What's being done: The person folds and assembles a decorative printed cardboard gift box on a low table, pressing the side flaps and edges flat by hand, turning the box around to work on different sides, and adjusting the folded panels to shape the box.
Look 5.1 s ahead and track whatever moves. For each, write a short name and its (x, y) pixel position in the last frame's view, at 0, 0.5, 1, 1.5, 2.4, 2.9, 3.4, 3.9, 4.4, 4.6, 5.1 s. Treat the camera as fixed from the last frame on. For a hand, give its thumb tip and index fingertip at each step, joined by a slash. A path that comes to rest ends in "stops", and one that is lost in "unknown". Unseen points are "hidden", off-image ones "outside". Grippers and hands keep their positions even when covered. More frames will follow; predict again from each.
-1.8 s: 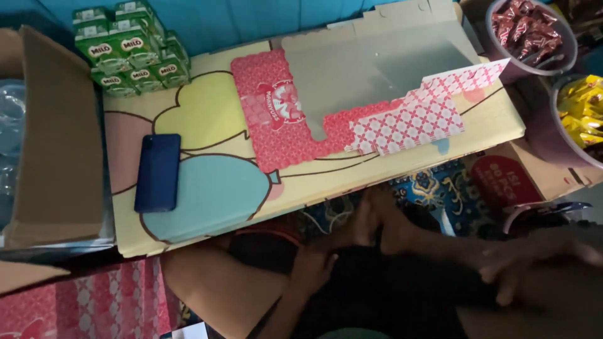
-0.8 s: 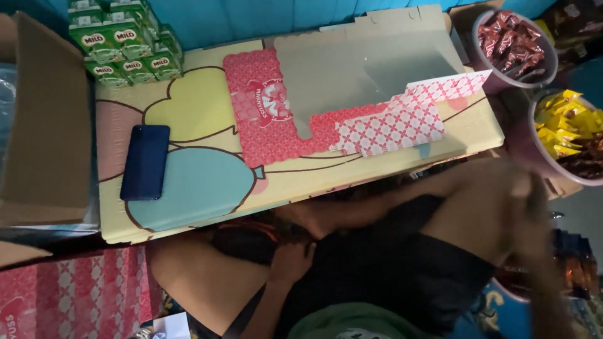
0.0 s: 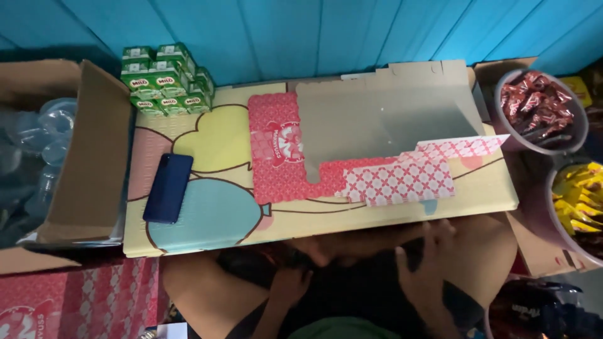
pink patterned cardboard gift box blank: (388, 121) (388, 121) (381, 127) (386, 131) (383, 135) stops
left hand: (308, 274)/(305, 268) (332, 250)/(334, 238) (312, 180)/(310, 158) (316, 180)/(310, 153) (315, 177)/(307, 150) (327, 188)/(310, 154) (328, 189)/(310, 154) (319, 180)/(311, 153) (317, 178)/(310, 152) (314, 177)/(309, 152) (310, 176)/(307, 150)
right hand: (398, 251)/(428, 225) (339, 195)/(345, 165) (349, 198)/(337, 187) (310, 212)/(319, 175) (335, 206)/(343, 170) (334, 205)/(342, 169) (336, 202)/(346, 165) (339, 201)/(349, 164) (324, 213)/(332, 172) (316, 217)/(324, 174) (310, 218)/(319, 174)

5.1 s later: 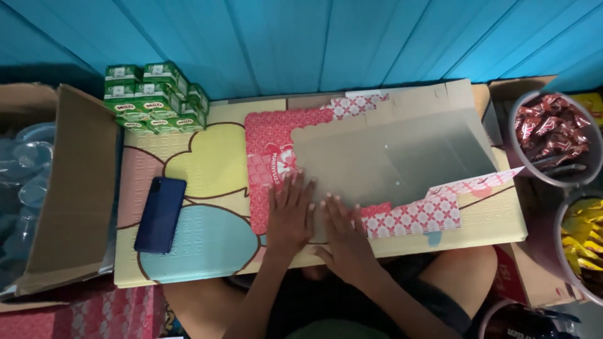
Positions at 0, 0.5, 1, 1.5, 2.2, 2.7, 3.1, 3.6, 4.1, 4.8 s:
right hand: (312, 250)/(324, 205) (329, 245)/(341, 201) (338, 239)/(355, 197) (342, 239)/(358, 198) (337, 238)/(354, 197) (330, 241)/(346, 199) (323, 245)/(337, 202) (317, 247)/(330, 203) (325, 250)/(335, 206) (353, 245)/(366, 206)

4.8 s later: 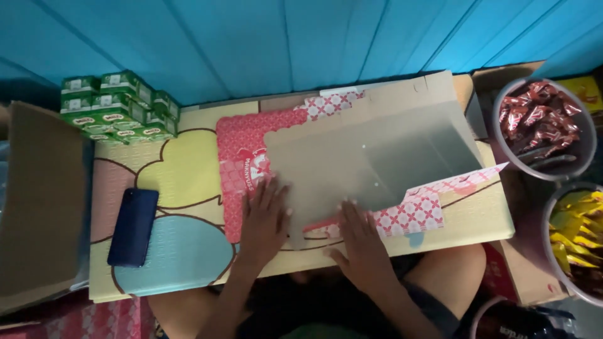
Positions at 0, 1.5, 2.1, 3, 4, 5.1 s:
pink patterned cardboard gift box blank: (370, 160) (369, 161) (364, 163) (365, 161) (303, 172) (282, 225)
left hand: (288, 214)/(285, 186) (294, 188)/(296, 168) (296, 188)/(298, 166) (228, 231)/(229, 212) (292, 317)/(275, 257) (253, 175)/(265, 151)
right hand: (328, 252)/(340, 211) (314, 271)/(339, 231) (341, 249)/(343, 225) (343, 204)/(342, 204) (326, 127)/(327, 115) (347, 192)/(349, 169)

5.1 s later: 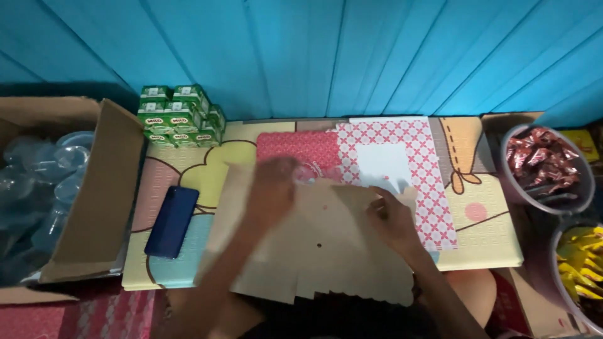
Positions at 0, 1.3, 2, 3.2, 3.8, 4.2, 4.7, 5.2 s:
left hand: (289, 186)/(302, 167) (353, 243)/(348, 206) stops
right hand: (369, 211)/(372, 191) (370, 203)/(365, 196) (382, 204)/(382, 198) (387, 204)/(386, 198) (367, 202)/(364, 195) (357, 202)/(357, 199) (350, 200)/(349, 194) (361, 200)/(356, 193)

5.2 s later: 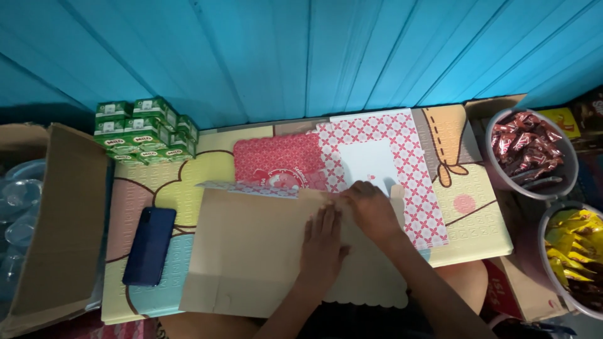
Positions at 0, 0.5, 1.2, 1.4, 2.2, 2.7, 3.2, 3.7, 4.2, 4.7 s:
pink patterned cardboard gift box blank: (296, 249) (296, 248) (296, 250) (295, 250) (298, 251) (360, 249) (409, 219) (366, 190) (365, 183) (363, 183)
left hand: (346, 249)/(339, 211) (345, 249)/(337, 211) (347, 249)/(337, 211) (347, 250)/(336, 210) (347, 261)/(346, 229) (347, 321)/(356, 300) (287, 308)/(290, 289) (315, 298)/(308, 275) (307, 249)/(304, 240) (303, 249)/(300, 240)
right hand: (348, 203)/(343, 196) (357, 204)/(353, 199) (370, 203)/(367, 200) (372, 203)/(370, 199) (347, 201)/(345, 193) (439, 232)/(428, 219) (473, 288)/(467, 276) (365, 252)/(359, 237) (366, 233)/(359, 241) (320, 280)/(312, 257)

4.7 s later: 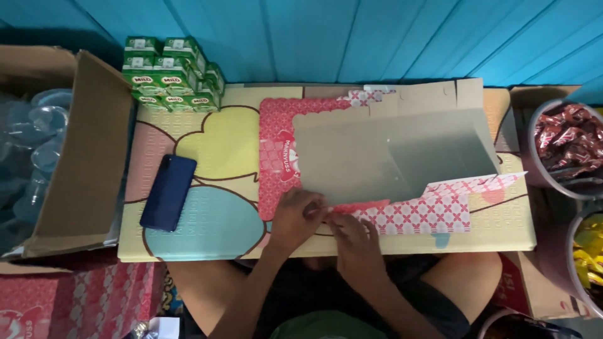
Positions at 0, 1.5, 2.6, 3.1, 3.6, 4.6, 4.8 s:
right hand: (336, 243)/(331, 220) (355, 233)/(353, 210) (371, 226)/(371, 206) (371, 225)/(371, 205) (370, 228)/(368, 207) (363, 231)/(361, 210) (362, 232)/(359, 211)

